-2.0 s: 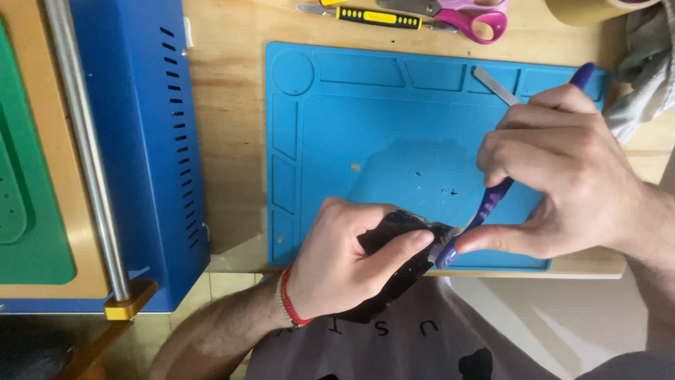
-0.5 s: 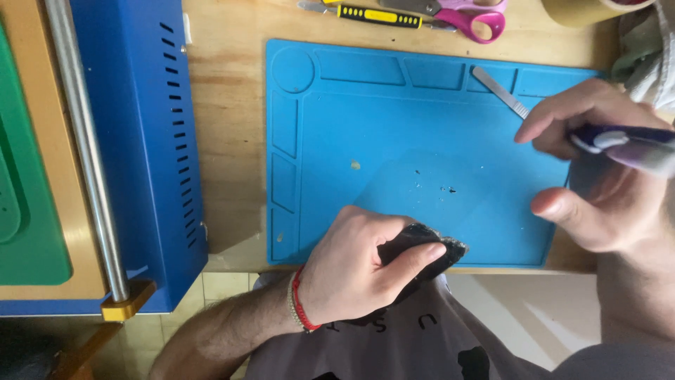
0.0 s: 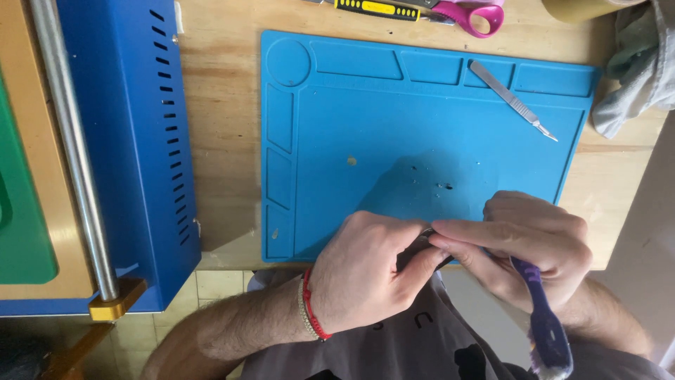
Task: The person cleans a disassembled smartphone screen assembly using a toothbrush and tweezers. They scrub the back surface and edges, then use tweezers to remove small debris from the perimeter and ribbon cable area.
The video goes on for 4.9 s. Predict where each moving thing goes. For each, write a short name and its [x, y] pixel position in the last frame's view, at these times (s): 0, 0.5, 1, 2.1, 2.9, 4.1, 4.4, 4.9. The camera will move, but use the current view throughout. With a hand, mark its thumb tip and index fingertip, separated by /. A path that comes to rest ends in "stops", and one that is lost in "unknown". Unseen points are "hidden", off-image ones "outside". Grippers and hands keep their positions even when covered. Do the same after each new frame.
smartphone screen assembly: [417, 251] [415, 252] [406, 252] [394, 253] [392, 245] [372, 225] [373, 232] [364, 208]
purple toothbrush: [536, 296] [536, 295] [550, 238] [531, 160] [519, 203] [549, 184] [497, 237] [501, 187]
left hand: [438, 245]/[408, 263] [440, 245]/[409, 261] [431, 217]/[441, 208] [413, 235]/[414, 244] [409, 220]/[378, 239] [381, 191]/[354, 214] [376, 194]/[377, 194] [367, 171]/[357, 191]
right hand: [439, 240]/[443, 222] [445, 236]/[441, 226] [446, 231]/[459, 227] [444, 214]/[502, 171] [446, 273]/[484, 216] [478, 200]/[519, 187] [451, 279]/[473, 241] [446, 213]/[474, 192]

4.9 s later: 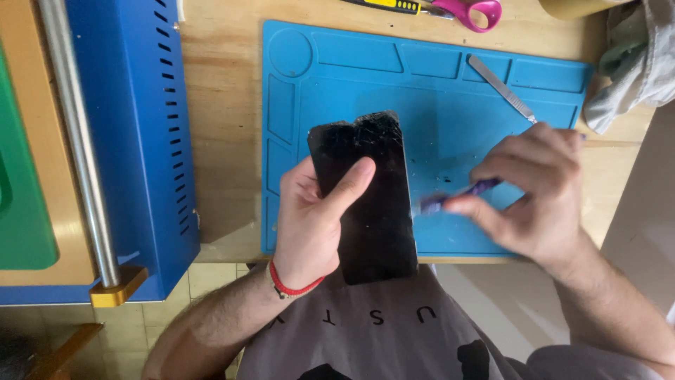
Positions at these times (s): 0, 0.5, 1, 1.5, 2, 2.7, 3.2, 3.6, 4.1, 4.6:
smartphone screen assembly: [366, 198] [336, 173] [342, 176] [403, 198] [441, 233] [392, 182] [380, 195] [392, 223] [405, 229] [409, 238]
purple toothbrush: [498, 179] [521, 203] [508, 211] [501, 230] [536, 292] [465, 259] [492, 229] [538, 186] [509, 175] [567, 92]
left hand: [370, 163]/[359, 182] [332, 141]/[328, 135] [339, 143]/[336, 132] [423, 212]/[433, 188] [303, 253]/[340, 173] [405, 192]/[393, 171] [397, 202]/[385, 169] [414, 229]/[398, 167] [417, 226]/[413, 177] [417, 237]/[415, 200]
right hand: [445, 206]/[472, 185] [472, 181]/[475, 187] [452, 188]/[432, 190] [418, 220]/[434, 207] [473, 228]/[487, 236] [435, 351]/[460, 278] [432, 308]/[465, 240] [498, 244]/[512, 192] [469, 231]/[484, 184] [518, 129]/[540, 92]

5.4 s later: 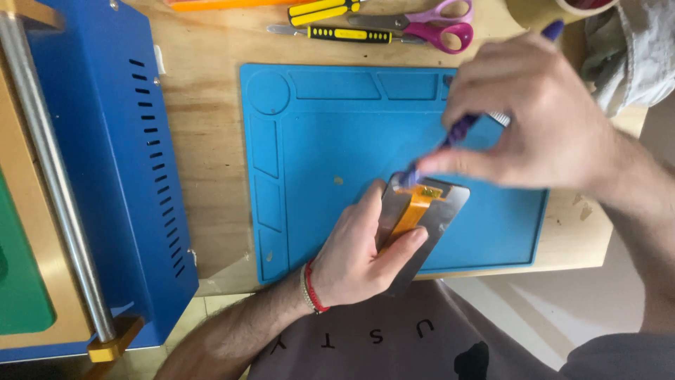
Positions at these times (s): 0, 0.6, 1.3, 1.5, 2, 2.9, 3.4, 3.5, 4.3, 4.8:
smartphone screen assembly: [416, 227] [409, 254] [429, 271] [422, 271] [421, 271] [405, 280] [396, 256] [392, 247] [402, 222] [386, 227]
purple toothbrush: [475, 114] [502, 166] [489, 206] [500, 204] [541, 191] [538, 234] [490, 215] [518, 170] [476, 240] [499, 204]
left hand: [423, 231]/[397, 217] [413, 262]/[408, 224] [436, 263]/[439, 241] [434, 261]/[435, 243] [440, 263]/[447, 232] [418, 260]/[425, 241] [405, 225]/[405, 212] [401, 212]/[390, 215] [412, 189]/[409, 172] [392, 190]/[385, 174]
right hand: [421, 178]/[449, 140] [474, 194]/[479, 179] [436, 276]/[496, 241] [443, 272]/[510, 239] [484, 238]/[522, 223] [502, 295]/[497, 263] [432, 276]/[477, 246] [455, 191]/[492, 193] [433, 333]/[470, 276] [452, 245]/[479, 230]

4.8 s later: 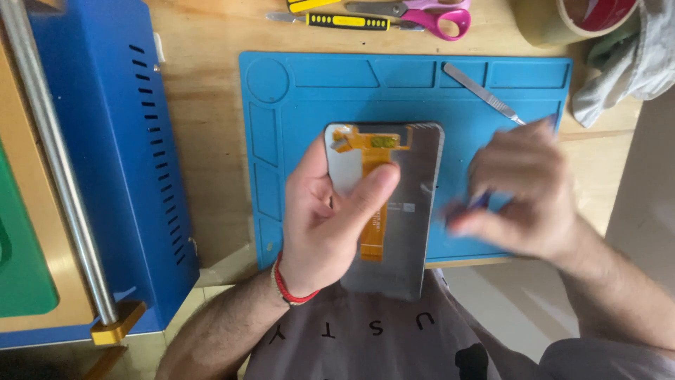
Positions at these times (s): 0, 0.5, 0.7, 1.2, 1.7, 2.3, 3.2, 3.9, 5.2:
smartphone screen assembly: [383, 209] [471, 241] [422, 253] [402, 254] [390, 252] [389, 258] [387, 201] [384, 211] [360, 189]
purple toothbrush: [494, 188] [655, 167] [505, 199] [519, 248] [498, 174] [488, 200] [526, 191] [490, 178] [480, 173]
left hand: [388, 172]/[382, 157] [268, 292]/[382, 200] [460, 274]/[433, 267] [429, 249]/[409, 207] [409, 227]/[404, 215] [412, 232]/[404, 229] [407, 205]/[403, 189] [403, 209]/[402, 189] [379, 181]/[377, 158]
right hand: [447, 228]/[475, 215] [521, 210]/[521, 193] [424, 229]/[433, 222] [483, 356]/[493, 274] [460, 210]/[479, 199] [456, 259]/[467, 232] [444, 224]/[448, 182] [440, 229]/[471, 211] [426, 206]/[455, 198]

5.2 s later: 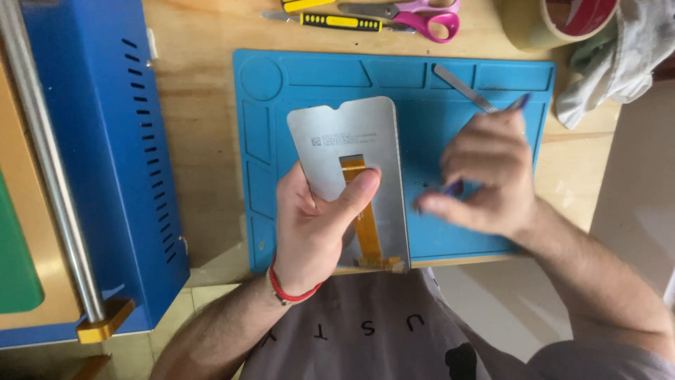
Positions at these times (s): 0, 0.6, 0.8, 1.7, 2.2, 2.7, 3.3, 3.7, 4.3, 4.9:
smartphone screen assembly: [354, 185] [387, 219] [395, 227] [427, 226] [394, 145] [371, 192] [381, 218] [387, 230] [362, 244] [374, 214]
purple toothbrush: [470, 169] [488, 168] [497, 172] [495, 189] [581, 131] [490, 221] [501, 200] [503, 145] [557, 92] [553, 80]
left hand: [372, 176]/[371, 154] [405, 219]/[408, 189] [411, 228]/[420, 198] [439, 241]/[429, 230] [269, 263]/[348, 135] [367, 180]/[366, 164] [380, 207]/[385, 170] [385, 224]/[392, 200] [367, 244]/[373, 210] [382, 206]/[384, 181]
right hand: [419, 201]/[447, 195] [434, 236]/[465, 211] [433, 241]/[470, 216] [510, 304]/[428, 166] [481, 176]/[495, 182] [450, 321]/[479, 264] [469, 293]/[464, 253] [478, 181]/[471, 185] [522, 74]/[512, 45] [539, 127]/[513, 135]

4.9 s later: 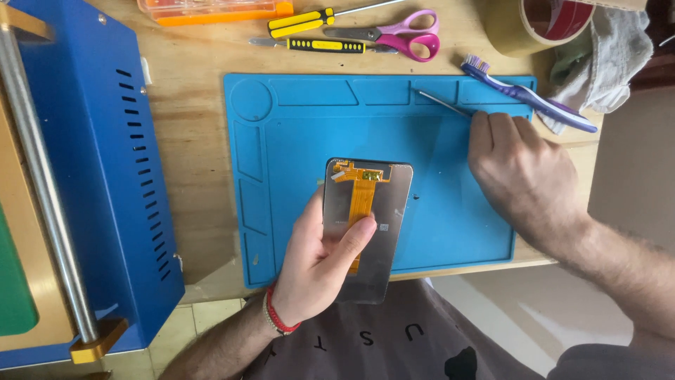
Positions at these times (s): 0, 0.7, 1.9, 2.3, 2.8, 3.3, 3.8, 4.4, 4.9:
smartphone screen assembly: [364, 227] [370, 206] [372, 203] [368, 201] [366, 199] [364, 199] [362, 199] [360, 198] [354, 194]
metal scalpel: [464, 113] [482, 190] [498, 190] [492, 183] [491, 185] [489, 187] [490, 192] [489, 195] [485, 207]
left hand: [371, 220]/[373, 195] [399, 213]/[375, 173] [395, 206]/[372, 171] [390, 202]/[365, 171] [387, 200]/[361, 172] [384, 201]/[359, 169] [383, 202]/[354, 170] [380, 199]/[354, 175] [375, 193]/[350, 170]
right hand: [523, 138]/[499, 146] [449, 201]/[451, 195] [443, 194]/[453, 192] [436, 195]/[448, 193] [432, 198]/[446, 194] [428, 200]/[444, 195] [429, 205]/[446, 201] [426, 208]/[444, 204] [426, 219]/[441, 215]

